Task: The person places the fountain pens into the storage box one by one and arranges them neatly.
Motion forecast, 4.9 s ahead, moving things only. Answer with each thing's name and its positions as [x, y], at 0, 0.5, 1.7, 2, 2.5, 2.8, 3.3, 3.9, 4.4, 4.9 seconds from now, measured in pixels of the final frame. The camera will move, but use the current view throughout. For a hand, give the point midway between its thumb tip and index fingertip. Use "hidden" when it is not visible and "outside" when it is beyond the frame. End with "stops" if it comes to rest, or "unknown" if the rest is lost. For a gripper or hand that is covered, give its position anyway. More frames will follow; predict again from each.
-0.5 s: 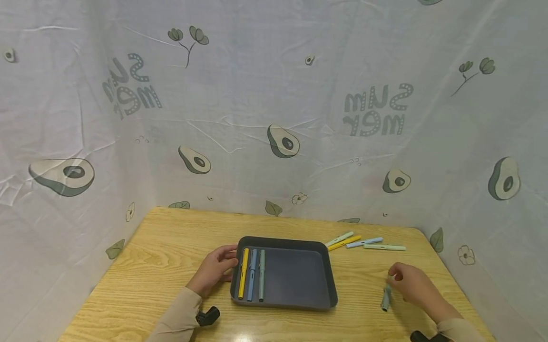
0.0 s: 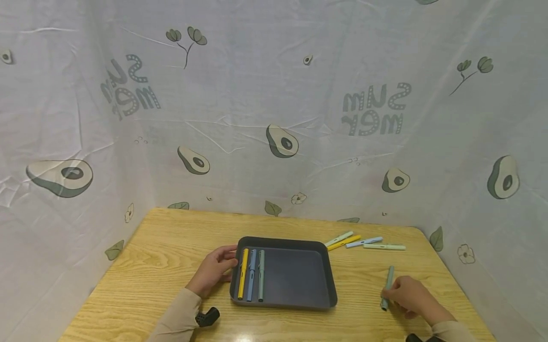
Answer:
gray-green fountain pen: [388, 288] [386, 285] [383, 272] [380, 270] [370, 266] [365, 263] [353, 257] [340, 251] [323, 253] [303, 257]
right hand: [391, 294] [390, 287] [384, 269] [382, 261] [372, 256] [368, 252] [359, 243] [346, 236] [329, 238] [308, 244]

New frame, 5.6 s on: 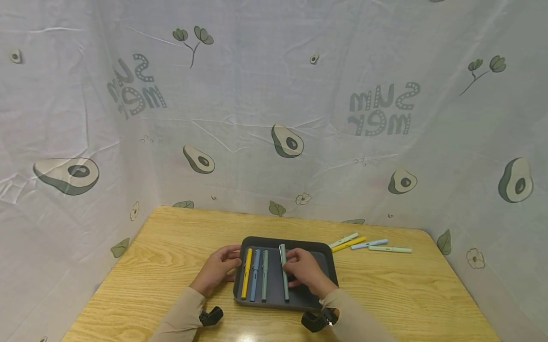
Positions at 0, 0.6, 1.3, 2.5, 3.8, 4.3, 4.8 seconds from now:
pale green fountain pen: [390, 249] [390, 249] [390, 249] [390, 249] [392, 254] [390, 255] [392, 260]
right hand: [289, 262] [287, 263] [283, 264] [389, 251] [386, 260] [399, 256] [395, 262]

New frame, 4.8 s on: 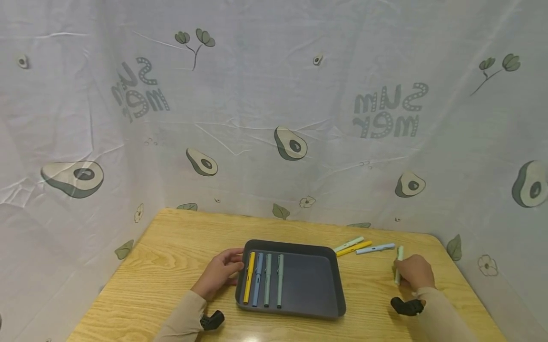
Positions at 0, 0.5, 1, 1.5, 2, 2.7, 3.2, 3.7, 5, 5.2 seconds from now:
pale green fountain pen: [399, 266] [398, 266] [392, 257] [380, 255] [363, 261] [329, 271] [305, 277] [296, 281] [291, 281] [291, 282]
right hand: [402, 268] [403, 262] [397, 254] [385, 248] [368, 251] [333, 261] [309, 267] [299, 271] stops

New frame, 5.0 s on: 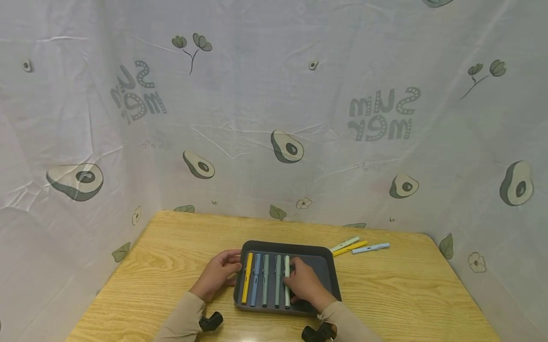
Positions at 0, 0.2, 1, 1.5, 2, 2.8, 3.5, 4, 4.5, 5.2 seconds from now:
light blue fountain pen: [371, 248] [371, 248] [370, 249] [371, 247] [373, 260] [375, 267] [366, 265] [354, 265] [340, 271] [322, 272]
right hand: [291, 271] [292, 271] [380, 249] [373, 252] [374, 261] [379, 267] [369, 263] [358, 261] [344, 266] [328, 268]

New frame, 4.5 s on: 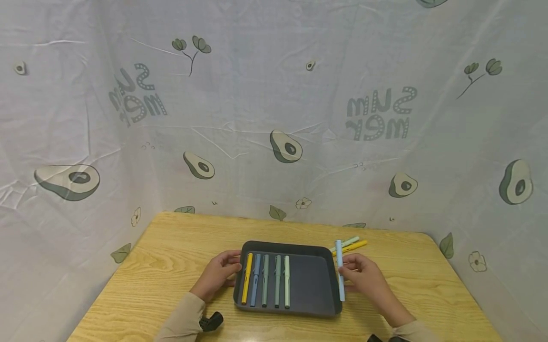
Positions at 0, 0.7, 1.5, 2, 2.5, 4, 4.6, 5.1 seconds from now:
light blue fountain pen: [340, 270] [322, 271] [305, 281] [303, 281] stops
yellow fountain pen: [351, 248] [351, 248] [351, 248] [351, 248] [351, 248] [350, 248] [359, 261] [359, 264]
right hand: [344, 265] [327, 267] [311, 276] [309, 272] [306, 272] [347, 254] [359, 266] [370, 259]

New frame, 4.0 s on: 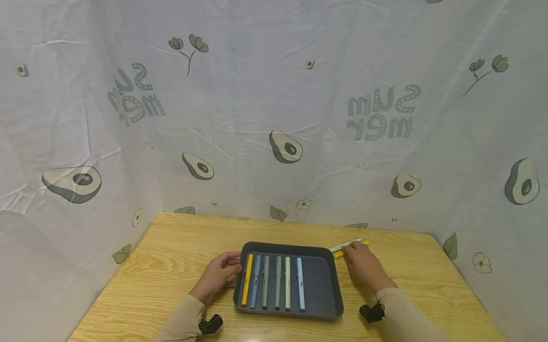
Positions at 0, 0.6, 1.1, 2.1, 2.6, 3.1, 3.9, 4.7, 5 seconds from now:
yellow fountain pen: [351, 249] [361, 263] [361, 266] [364, 272] [364, 267] [361, 265] [349, 267] [317, 277] [312, 281]
right hand: [349, 256] [360, 268] [372, 261] [368, 267] [369, 262] [365, 258] [354, 257] [322, 267] [316, 270]

